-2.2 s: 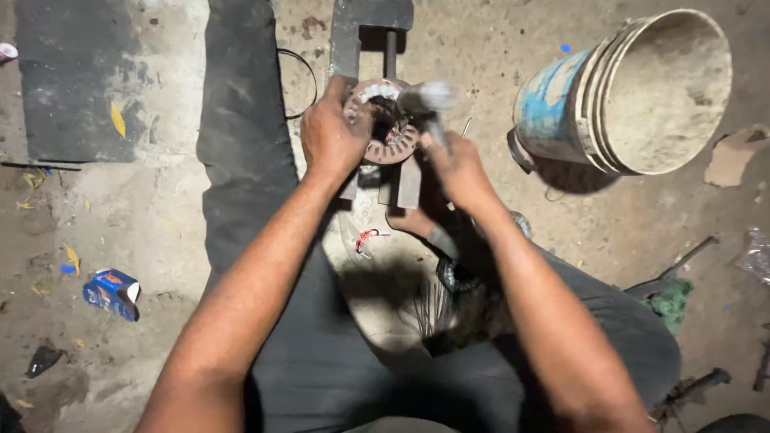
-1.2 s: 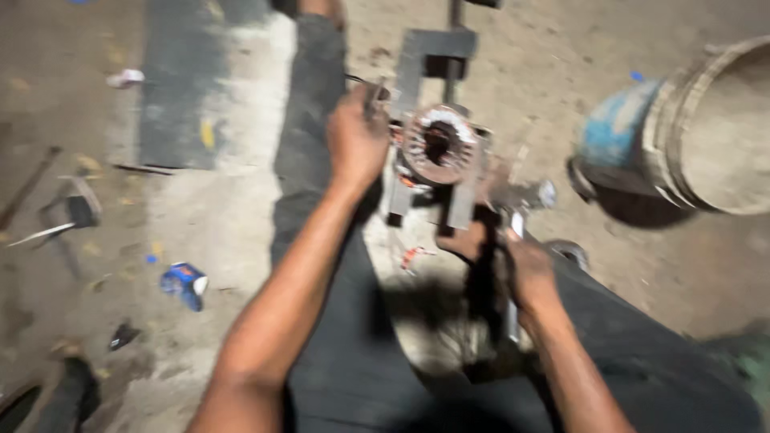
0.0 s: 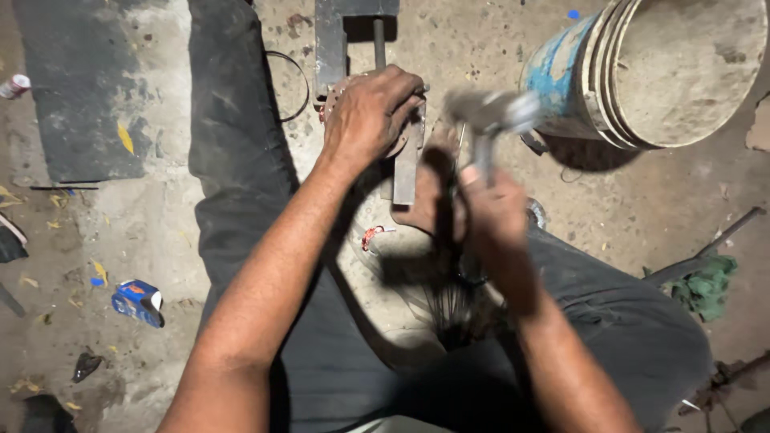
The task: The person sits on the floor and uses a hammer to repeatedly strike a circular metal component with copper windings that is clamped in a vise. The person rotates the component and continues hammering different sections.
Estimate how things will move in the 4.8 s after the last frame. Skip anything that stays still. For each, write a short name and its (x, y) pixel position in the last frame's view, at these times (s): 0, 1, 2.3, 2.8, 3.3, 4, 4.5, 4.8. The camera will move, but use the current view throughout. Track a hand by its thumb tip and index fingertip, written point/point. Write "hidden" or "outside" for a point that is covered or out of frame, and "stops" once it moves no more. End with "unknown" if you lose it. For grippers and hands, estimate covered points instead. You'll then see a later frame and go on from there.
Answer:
metal hammer: (485, 144) (479, 131) (481, 118) (458, 114) (456, 106) (497, 88) (507, 77) (463, 99)
small metal punch: (419, 93) hidden (402, 82) (413, 100) (411, 93) stops
left hand: (418, 103)/(415, 83) (411, 95)/(405, 83) (408, 97)/(405, 78) (415, 107)/(411, 88) (411, 102)/(406, 87) (406, 103)/(402, 86) stops
right hand: (468, 170)/(465, 188) (468, 150)/(459, 173) (468, 149)/(470, 161) (450, 143)/(442, 149) (447, 137)/(441, 150) (475, 130)/(465, 152) (485, 118)/(476, 144) (458, 132)/(447, 155)

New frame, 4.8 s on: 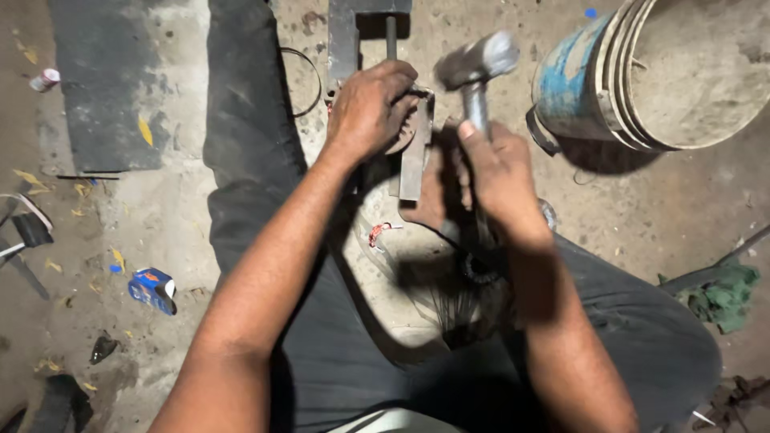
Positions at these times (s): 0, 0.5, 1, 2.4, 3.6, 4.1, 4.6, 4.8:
metal hammer: (475, 96) (447, 141) (440, 151) (502, 101) (472, 97) (486, 94) (502, 70) (469, 75)
small metal punch: (422, 86) (419, 92) (381, 46) (422, 77) (412, 79) (415, 69) stops
left hand: (418, 102)/(412, 88) (417, 97)/(411, 82) (384, 36)/(378, 22) (419, 92)/(417, 72) (413, 90)/(409, 72) (419, 82)/(413, 64) (417, 84)/(412, 68) (419, 88)/(414, 73)
right hand: (470, 130)/(459, 153) (437, 159)/(425, 183) (431, 168)/(428, 191) (484, 133)/(476, 153) (459, 130)/(452, 148) (474, 126)/(458, 139) (492, 104)/(484, 129) (446, 101)/(447, 130)

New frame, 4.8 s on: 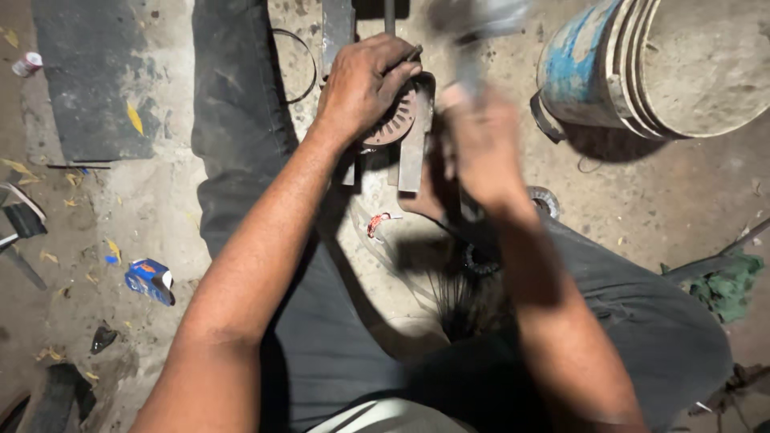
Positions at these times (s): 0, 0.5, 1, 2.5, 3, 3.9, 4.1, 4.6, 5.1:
metal hammer: (469, 54) (437, 72) (446, 96) (448, 102) (450, 101) (454, 100) (507, 81) (501, 83) (469, 88)
small metal punch: (416, 51) (379, 29) (338, 5) (409, 76) (412, 57) (411, 57) (411, 57) (409, 56) (416, 65)
left hand: (416, 70)/(411, 53) (398, 71)/(407, 50) (349, 12)/(346, 7) (414, 92)/(413, 65) (423, 77)/(411, 57) (418, 92)/(415, 71) (415, 77)/(409, 57) stops
right hand: (445, 82)/(446, 114) (438, 96)/(438, 122) (436, 114)/(430, 136) (441, 119)/(433, 148) (439, 119)/(436, 146) (453, 125)/(448, 139) (488, 117)/(478, 141) (486, 115)/(472, 135) (451, 110)/(450, 134)

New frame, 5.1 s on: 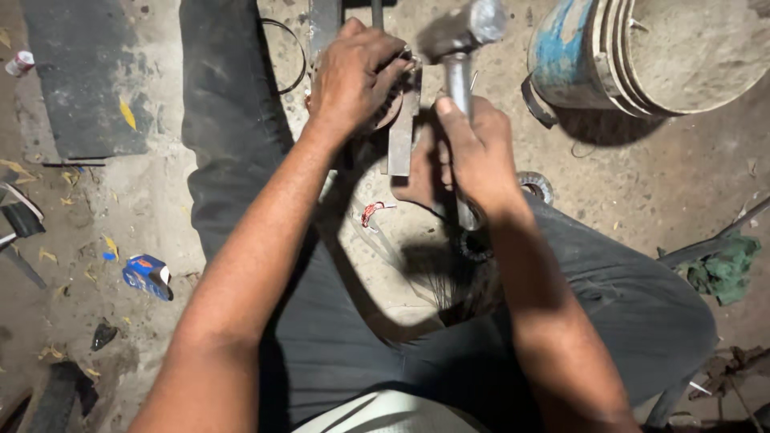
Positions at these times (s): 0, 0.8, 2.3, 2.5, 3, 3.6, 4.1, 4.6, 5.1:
metal hammer: (457, 72) (482, 63) (410, 114) (413, 121) (422, 121) (440, 125) (486, 63) (434, 104) (432, 93)
small metal punch: (405, 53) (406, 54) (382, 50) (378, 56) (373, 41) (366, 23) (331, 2) (376, 26) (388, 34)
left hand: (405, 63)/(401, 44) (406, 70)/(399, 53) (385, 62)/(383, 40) (390, 64)/(384, 46) (396, 59)/(387, 50) (377, 43)/(359, 42) (348, 13)/(343, 15) (387, 43)/(365, 45) (391, 51)/(380, 36)
right hand: (440, 95)/(441, 120) (448, 90)/(453, 104) (400, 141)/(447, 94) (407, 142)/(416, 139) (411, 136)/(408, 156) (425, 141)/(417, 157) (446, 77)/(438, 105) (425, 118)/(420, 143) (423, 108)/(419, 131)

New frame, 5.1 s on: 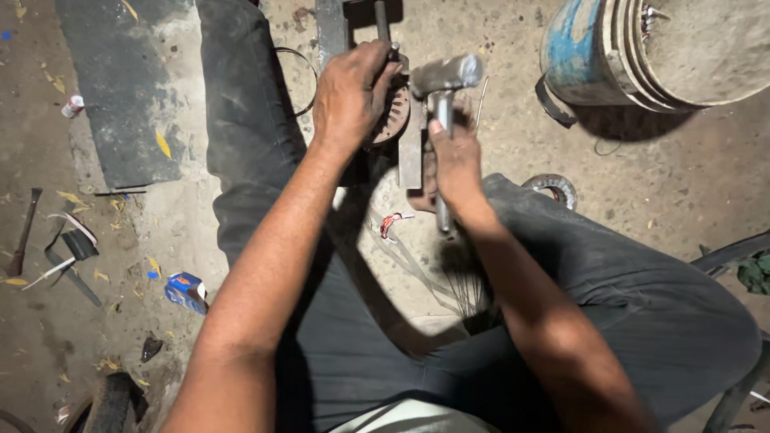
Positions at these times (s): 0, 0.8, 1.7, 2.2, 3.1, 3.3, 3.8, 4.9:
metal hammer: (443, 103) (466, 56) (489, 29) (433, 107) (439, 116) (434, 114) (437, 105) (442, 111)
left hand: (398, 66)/(386, 52) (402, 68)/(393, 52) (395, 70)/(387, 56) (393, 66)/(388, 48) (405, 72)/(402, 60) (407, 74)/(407, 61) (392, 72)/(385, 51) (369, 41)/(366, 41)
right hand: (434, 119)/(432, 141) (446, 89)/(454, 115) (462, 71)/(460, 103) (417, 126)/(420, 148) (423, 133)/(424, 154) (421, 139)/(425, 156) (423, 130)/(451, 94) (427, 132)/(427, 148)

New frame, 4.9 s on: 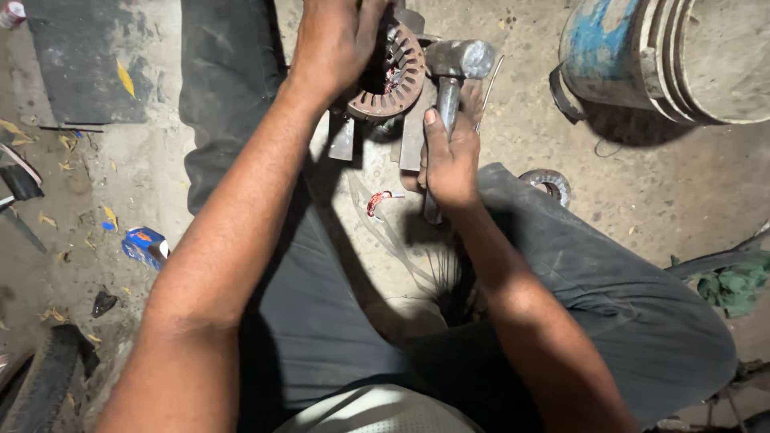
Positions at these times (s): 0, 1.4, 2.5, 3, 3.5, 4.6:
metal hammer: (449, 91) (541, 23) (464, 31) (425, 78) (441, 80) (456, 120)
left hand: outside (404, 19)/(391, 4) (402, 21)/outside (409, 4)/outside outside outside
right hand: (430, 113)/(427, 131) (504, 47)/(493, 81) (438, 68)/(437, 92) (410, 104)/(407, 121) (426, 104)/(419, 120) (447, 119)/(444, 140)

